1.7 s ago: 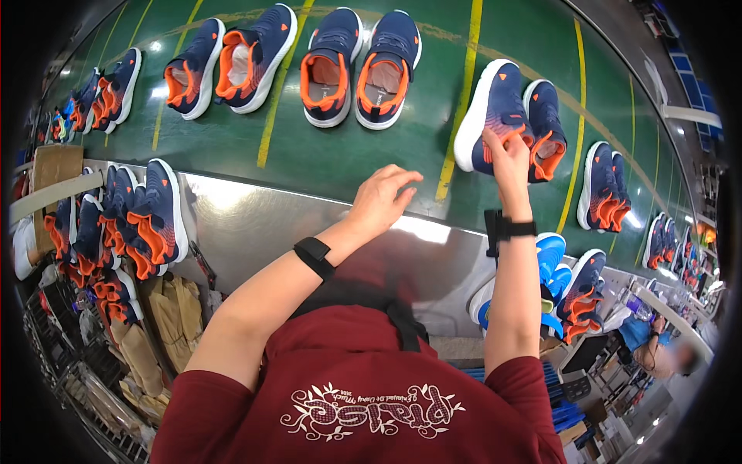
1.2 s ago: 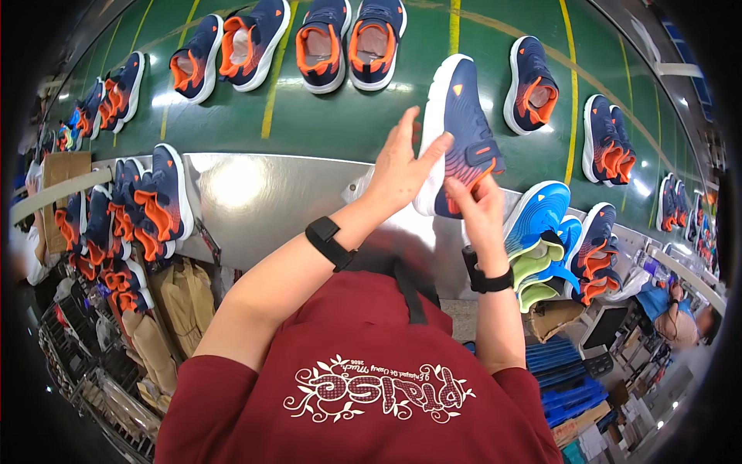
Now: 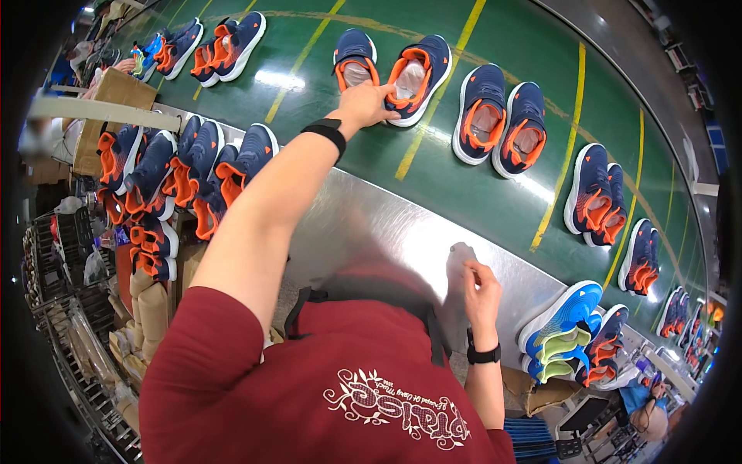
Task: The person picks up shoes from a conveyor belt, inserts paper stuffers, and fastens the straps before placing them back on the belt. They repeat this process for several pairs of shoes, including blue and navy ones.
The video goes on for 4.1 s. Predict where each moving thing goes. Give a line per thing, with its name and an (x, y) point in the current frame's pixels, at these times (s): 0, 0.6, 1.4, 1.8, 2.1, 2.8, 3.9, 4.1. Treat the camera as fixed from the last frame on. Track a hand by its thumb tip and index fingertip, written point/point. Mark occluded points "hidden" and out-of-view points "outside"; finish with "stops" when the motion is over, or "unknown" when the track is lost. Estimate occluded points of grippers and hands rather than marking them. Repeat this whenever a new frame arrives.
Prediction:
navy and orange sneaker: (356, 67) (359, 229) (362, 242) stops
navy and orange sneaker: (417, 79) (415, 238) (410, 261) (412, 262) (414, 266) (418, 261) (417, 259) (425, 257)
left hand: (391, 121)/(394, 91) (387, 306)/(388, 286) (391, 284)/(410, 272) (400, 293)/(418, 278) (404, 294)/(420, 283) (401, 294)/(411, 289) (406, 294)/(416, 286) (367, 284)/(374, 276)
right hand: (470, 270)/(470, 264) (419, 267)/(442, 241) (425, 290)/(429, 269) (414, 291)/(436, 266) (458, 271)/(445, 278) (440, 280)/(437, 296) (417, 284)/(428, 282) (437, 282)/(447, 283)

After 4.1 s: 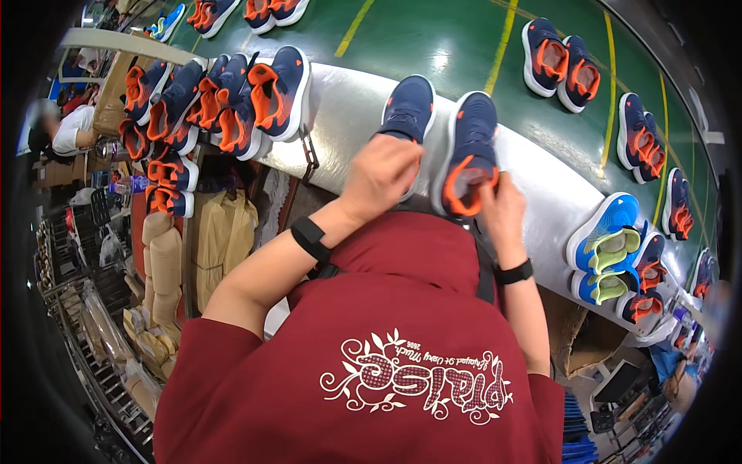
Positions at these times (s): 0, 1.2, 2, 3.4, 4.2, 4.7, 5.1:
navy and orange sneaker: (405, 128) (426, 134) (431, 141) (445, 139) (403, 126) (449, 101) (477, 30)
navy and orange sneaker: (468, 154) (487, 148) (487, 148) (487, 148) (487, 148) (499, 121) (515, 47)
left hand: (414, 167)/(422, 153) (403, 110)/(401, 153) (429, 119)/(418, 133) (432, 143)/(421, 142) (407, 184)/(430, 153) (492, 171)/(494, 141) (443, 31)/(440, 6)
right hand: (483, 180)/(493, 183) (401, 176)/(420, 181) (414, 173)/(427, 191) (428, 170)/(434, 187) (552, 165)/(554, 161) (528, 171)/(538, 154) (532, 172)/(539, 157)

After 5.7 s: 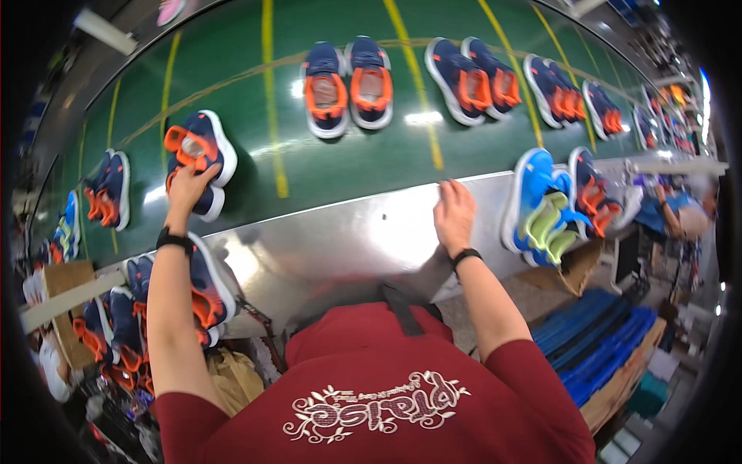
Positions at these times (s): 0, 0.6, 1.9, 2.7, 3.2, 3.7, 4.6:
navy and orange sneaker: (197, 186) (289, 264) (292, 271) stops
navy and orange sneaker: (203, 147) (329, 226) (368, 252) (360, 253) (360, 248) (359, 252) (394, 235)
left hand: (217, 168)/(204, 174) (346, 282)/(334, 257) (361, 278)/(368, 262) (370, 280)/(376, 265) (363, 279)/(371, 267) (359, 280)/(363, 265) (281, 281)/(282, 276)
right hand: (443, 203)/(444, 185) (435, 202)/(440, 183) (390, 266)/(389, 243) (375, 239)/(383, 255) (387, 253)/(393, 270) (386, 244)/(396, 261) (396, 256)/(396, 235)

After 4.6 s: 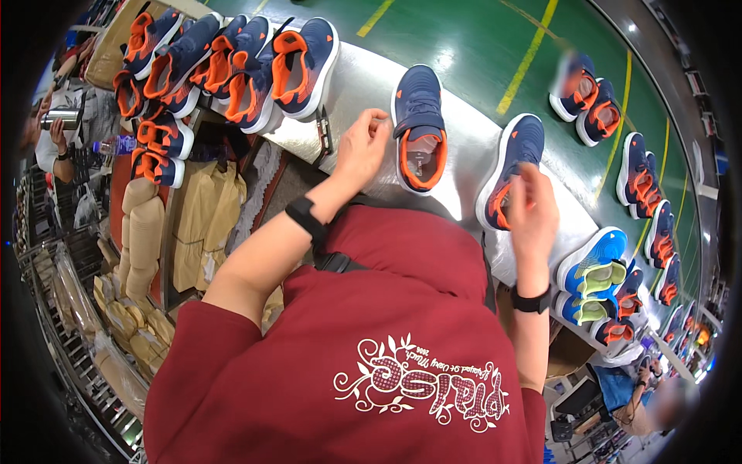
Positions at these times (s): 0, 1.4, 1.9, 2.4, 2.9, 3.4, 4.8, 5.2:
navy and orange sneaker: (419, 128) (437, 138) (444, 139) (449, 143) (429, 138) (471, 153) (504, 54) (504, 54)
navy and orange sneaker: (511, 171) (516, 171) (516, 171) (516, 171) (515, 173) (516, 178) (544, 73) (544, 73)
navy and orange sneaker: outside outside outside outside outside outside outside (389, 39)
navy and orange sneaker: outside outside outside outside outside outside outside (465, 13)
left hand: (387, 121)/(385, 123) (446, 127)/(438, 145) (449, 149)/(426, 171) (439, 132)/(428, 163) (390, 145)/(382, 140) (478, 237)/(504, 209) (341, 3)/outside (438, 64)/(404, 60)
right hand: (511, 181)/(522, 167) (433, 163)/(440, 183) (437, 161)/(444, 184) (445, 165)/(457, 194) (541, 182)/(543, 176) (550, 201)/(567, 193) unknown

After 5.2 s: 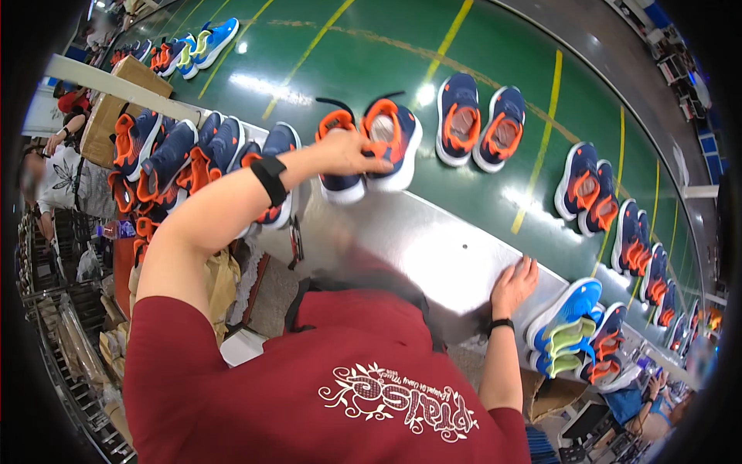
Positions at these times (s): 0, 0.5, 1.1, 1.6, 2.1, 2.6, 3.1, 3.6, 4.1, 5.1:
navy and orange sneaker: (339, 154) (380, 247) (380, 237) (380, 237) (380, 237) (380, 237) (380, 237) (380, 237) (380, 237) (385, 247)
navy and orange sneaker: (392, 144) (442, 242) (439, 248) (433, 257) (434, 252) (439, 257) (435, 253) (441, 259) (431, 250) (484, 253)
left hand: (388, 170)/(360, 163) (439, 308)/(442, 293) (448, 254)/(452, 231) (432, 276)/(443, 269) (425, 281)/(439, 270) (432, 286)/(448, 276) (426, 282)/(439, 275) (424, 276)/(436, 268) (430, 277)/(440, 273) (396, 254)/(393, 234)
right hand: (513, 268)/(528, 256) (487, 260)/(499, 242) (453, 258)/(460, 244) (447, 276)/(449, 262) (431, 289)/(451, 264) (469, 249)/(456, 270) (451, 268)/(448, 283) (447, 270)/(436, 279) (430, 279)/(451, 255) (421, 269)/(431, 250)

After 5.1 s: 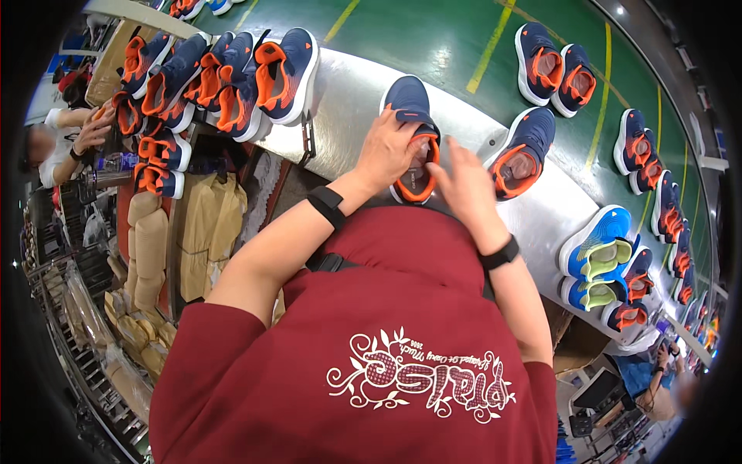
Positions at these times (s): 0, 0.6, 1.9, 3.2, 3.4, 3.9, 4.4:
navy and orange sneaker: (410, 137) (409, 136) (426, 136) (435, 138) (431, 137) (413, 128) (414, 133)
left hand: (423, 144)/(420, 121) (415, 165)/(427, 148) (427, 124)/(423, 142) (441, 145)/(424, 148) (433, 145)/(431, 142) (391, 140)/(394, 134) (425, 116)/(426, 111)
right hand: (452, 161)/(461, 143) (439, 161)/(442, 144) (420, 164)/(432, 182) (428, 169)/(441, 192) (424, 172)/(438, 189) (389, 176)/(404, 170) (397, 181)/(412, 178)

